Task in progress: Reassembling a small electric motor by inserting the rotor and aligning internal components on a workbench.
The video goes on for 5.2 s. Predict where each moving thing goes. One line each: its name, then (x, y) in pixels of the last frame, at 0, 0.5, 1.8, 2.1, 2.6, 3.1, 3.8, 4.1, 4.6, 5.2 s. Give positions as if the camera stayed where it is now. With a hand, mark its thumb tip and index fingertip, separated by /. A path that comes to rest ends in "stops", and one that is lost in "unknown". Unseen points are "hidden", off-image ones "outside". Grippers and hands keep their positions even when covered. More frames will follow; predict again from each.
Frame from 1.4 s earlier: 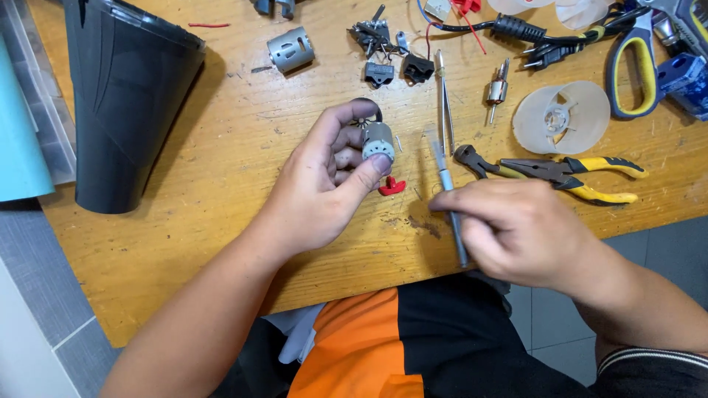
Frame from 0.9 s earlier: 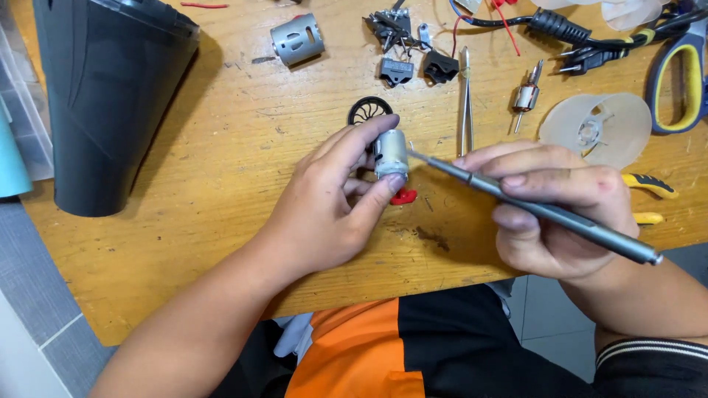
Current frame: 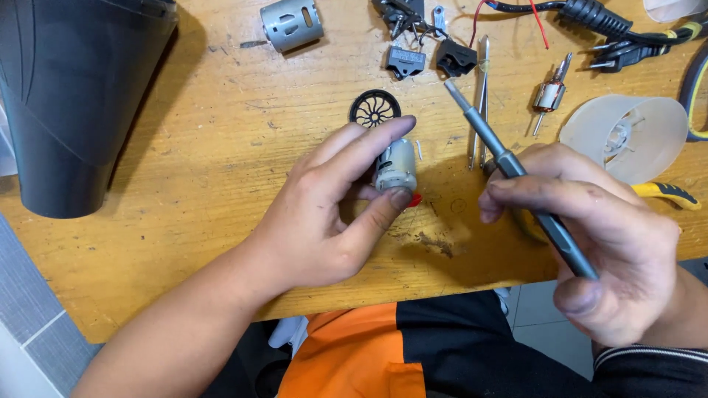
small silver motor with end cap: (396, 166) (387, 156) (427, 205) (425, 205) (424, 202) (427, 206) (432, 207) (396, 165) (400, 176) (395, 174)
gray precision screwdriver: (522, 180) (513, 180) (466, 171) (465, 169) (472, 136) (478, 138) (488, 142) (546, 117) (596, 197) (560, 228)
left hand: (402, 194)/(407, 120) (393, 193)/(390, 126) (414, 219)/(427, 172) (412, 215)/(424, 161) (415, 220)/(425, 171) (422, 220)/(430, 177) (424, 220)/(434, 184) (399, 191)/(401, 144) (412, 195)/(422, 148) (404, 188)/(417, 148)
right hand: (568, 280)/(501, 191) (531, 200)/(521, 172) (427, 233)/(450, 207) (438, 233)/(449, 207) (437, 232)/(458, 188) (444, 229)/(460, 185) (448, 231)/(469, 185) (477, 247)/(504, 158) (611, 230)/(581, 189) (542, 230)/(525, 197)

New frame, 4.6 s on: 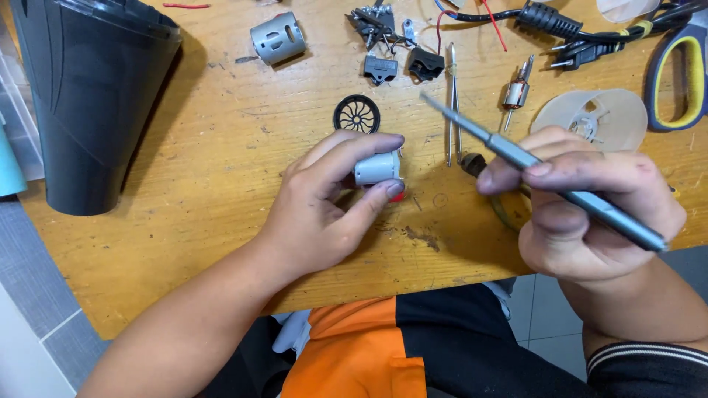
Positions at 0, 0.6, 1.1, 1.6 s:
gray precision screwdriver: (544, 175) (522, 208) (517, 205) (527, 179)
right hand: (557, 203)/(534, 170) (504, 210)/(491, 182) (498, 195)/(482, 181) (513, 194)/(490, 170)

